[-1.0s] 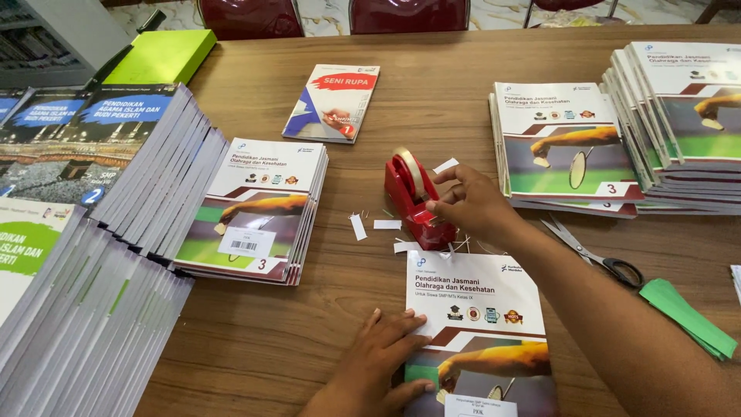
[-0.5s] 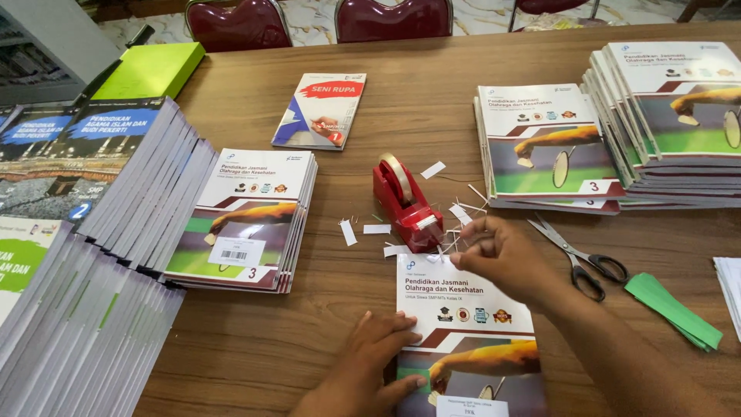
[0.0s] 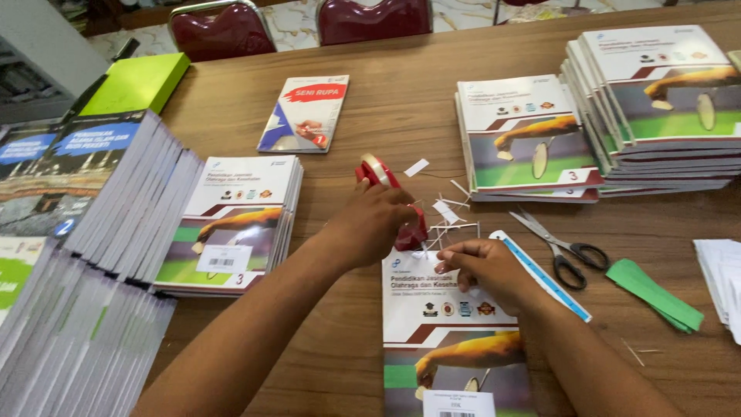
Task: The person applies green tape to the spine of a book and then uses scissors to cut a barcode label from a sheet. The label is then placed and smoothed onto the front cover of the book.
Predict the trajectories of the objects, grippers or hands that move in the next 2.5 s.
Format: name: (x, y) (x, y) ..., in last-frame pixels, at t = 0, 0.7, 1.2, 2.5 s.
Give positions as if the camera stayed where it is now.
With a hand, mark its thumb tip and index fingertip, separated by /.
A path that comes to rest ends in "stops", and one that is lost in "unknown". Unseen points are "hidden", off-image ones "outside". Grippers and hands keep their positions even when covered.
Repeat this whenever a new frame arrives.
strip of clear adhesive tape: (430, 240) (432, 245) (434, 246) (441, 359)
left hand: (395, 229)/(411, 223) (407, 226)/(424, 219) (412, 225)/(425, 218) (406, 374)/(409, 369)
right hand: (447, 256)/(441, 257) (444, 261)/(440, 259) (450, 251)/(443, 258) (480, 367)/(461, 352)

